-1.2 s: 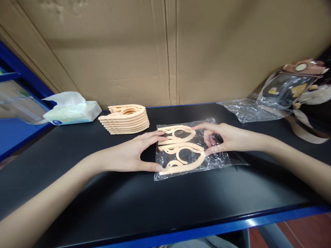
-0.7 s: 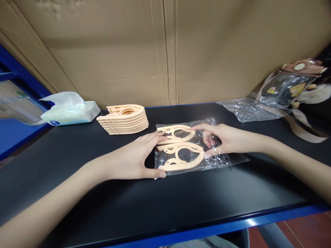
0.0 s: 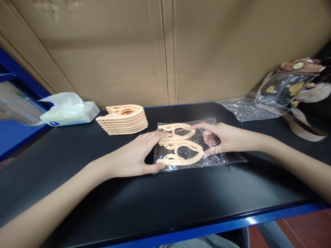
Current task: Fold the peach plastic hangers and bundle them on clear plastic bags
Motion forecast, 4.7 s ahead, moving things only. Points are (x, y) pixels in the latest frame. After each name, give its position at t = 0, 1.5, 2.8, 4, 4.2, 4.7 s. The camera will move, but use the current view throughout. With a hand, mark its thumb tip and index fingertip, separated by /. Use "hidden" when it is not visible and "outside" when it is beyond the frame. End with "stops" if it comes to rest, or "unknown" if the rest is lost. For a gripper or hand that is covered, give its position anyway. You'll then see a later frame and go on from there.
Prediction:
clear plastic bag: (193, 147) (199, 155) stops
peach folding hanger: (125, 110) (125, 110) (178, 141) (183, 142) (183, 141) (181, 139)
left hand: (166, 166)/(168, 134) (135, 118)/(132, 101) (178, 155)/(175, 124) (175, 164)/(173, 124) (174, 159)/(172, 123) (174, 156)/(173, 123)
right hand: (203, 156)/(189, 130) (213, 129)/(201, 115) (198, 138)/(191, 123) (198, 140)/(192, 124) (198, 140)/(192, 124) (197, 147)/(189, 120)

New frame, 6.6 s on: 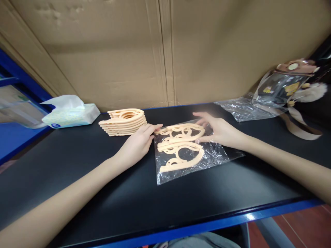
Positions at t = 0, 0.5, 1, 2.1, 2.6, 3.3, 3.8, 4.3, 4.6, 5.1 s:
clear plastic bag: (193, 150) (194, 151) (195, 152) (194, 152) (194, 152) (194, 150) (193, 149) (192, 146) (192, 147) (198, 157)
left hand: (154, 135)/(162, 126) (157, 135)/(162, 126) (160, 134)/(166, 131) (155, 133)/(161, 131) (159, 155)/(143, 157) (162, 145)/(147, 154) (162, 144)/(150, 154) (164, 146)/(153, 153) (164, 146)/(151, 154) (144, 125)/(138, 123)
right hand: (195, 142)/(192, 115) (194, 141)/(188, 118) (193, 142)/(187, 118) (192, 142)/(187, 121) (199, 150)/(191, 119) (199, 153)/(188, 124) (198, 153)/(187, 125) (197, 152)/(186, 126) (196, 151)/(187, 126) (204, 143)/(193, 118)

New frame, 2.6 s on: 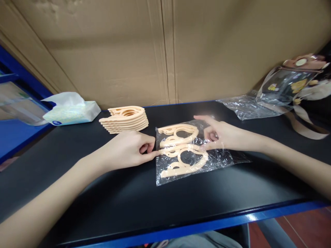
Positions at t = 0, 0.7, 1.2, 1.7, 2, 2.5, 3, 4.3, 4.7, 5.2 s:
clear plastic bag: (195, 151) (195, 149) (194, 147) (193, 144) (193, 145) (200, 155) stops
peach folding hanger: (185, 160) (184, 158) (184, 156) (182, 153) (182, 154) (181, 159) stops
peach folding hanger: (127, 111) (127, 111) (127, 111) (127, 111) (127, 111) (127, 111) (125, 113) (184, 141) stops
left hand: (159, 154)/(143, 156) (162, 143)/(148, 152) (162, 142)/(151, 152) (165, 144)/(153, 152) (165, 144)/(152, 152) (144, 122)/(138, 120) (127, 121)/(120, 99) (187, 159)/(182, 123) (173, 152)/(180, 128) (173, 153)/(178, 130)
right hand: (200, 148)/(193, 117) (200, 151)/(189, 122) (199, 151)/(189, 123) (198, 150)/(187, 124) (198, 149)/(188, 124) (205, 142)/(194, 116) (217, 124)/(205, 104) (194, 158)/(181, 124) (198, 154)/(186, 121) (198, 155)/(182, 137)

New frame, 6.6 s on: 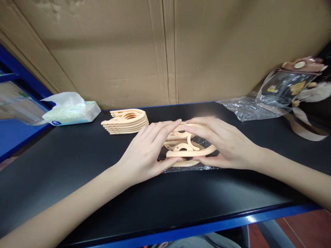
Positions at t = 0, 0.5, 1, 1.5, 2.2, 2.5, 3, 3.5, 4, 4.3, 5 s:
clear plastic bag: (201, 149) (195, 146) stops
peach folding hanger: (189, 141) (244, 125) (223, 146) (210, 148) (189, 152) (185, 152) stops
left hand: (182, 158)/(181, 121) (155, 166)/(164, 137) (158, 168)/(165, 137) (157, 162)/(164, 136) (159, 163)/(163, 135) (158, 164)/(162, 136) (159, 163)/(163, 135) (156, 154)/(156, 131) (154, 147)/(155, 132) (154, 147)/(156, 132) (154, 128)/(156, 121)
right hand: (197, 153)/(183, 128) (241, 130)/(234, 103) (228, 161)/(213, 123) (230, 157)/(211, 127) (213, 154)/(198, 129) (207, 155)/(194, 132) (205, 154)/(191, 133) (208, 147)/(199, 123) (208, 151)/(198, 126) (206, 155)/(197, 132) (208, 153)/(200, 120)

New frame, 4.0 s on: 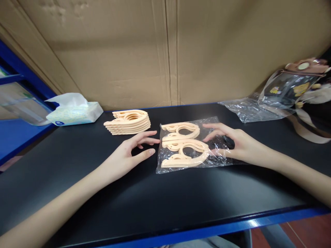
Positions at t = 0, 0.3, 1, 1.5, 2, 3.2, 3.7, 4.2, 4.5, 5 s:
peach folding hanger: (130, 114) (130, 114) (130, 114) (130, 114) (130, 114) (130, 114) (130, 114) (129, 116) (129, 116) (165, 122)
left hand: (157, 148)/(158, 133) (156, 148)/(158, 133) (157, 129)/(158, 122) (160, 124)/(160, 120) (161, 123)/(159, 120) (160, 140)/(158, 131) (137, 123)/(132, 104) (123, 122)/(119, 103) (125, 122)/(119, 103) (162, 137)/(154, 103)
right hand: (211, 153)/(201, 128) (209, 156)/(199, 133) (211, 155)/(202, 122) (210, 153)/(202, 121) (210, 152)/(202, 120) (210, 154)/(200, 128) (215, 147)/(206, 123) (217, 140)/(206, 118) (218, 130)/(211, 115) (213, 121)/(208, 107)

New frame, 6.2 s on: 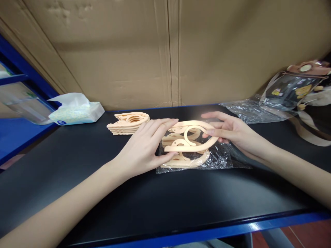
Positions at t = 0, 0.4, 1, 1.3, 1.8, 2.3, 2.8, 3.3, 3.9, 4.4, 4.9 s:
clear plastic bag: (199, 152) (199, 152) (199, 152) (198, 147) (199, 147) (198, 147) (198, 147) (198, 146) (207, 146) stops
peach folding hanger: (191, 136) (191, 133) (208, 129) (242, 120) (214, 139) (197, 140) (188, 140) (185, 141) (186, 139) (187, 141) (188, 141)
left hand: (177, 151)/(178, 123) (178, 151)/(177, 121) (186, 159)/(182, 118) (182, 157)/(180, 127) (183, 157)/(180, 131) (178, 149)/(178, 129) (178, 149)/(180, 129) (178, 148)/(181, 131) (210, 163)/(210, 142) (216, 172)/(215, 146) (218, 171)/(215, 147)
right hand: (205, 131)/(200, 118) (201, 150)/(197, 116) (211, 141)/(206, 107) (239, 128)/(234, 97) (219, 152)/(205, 117) (217, 149)/(204, 119) (210, 143)/(202, 120) (208, 140)/(202, 118) (214, 132)/(212, 115) (215, 121)/(210, 107) (210, 131)/(209, 103)

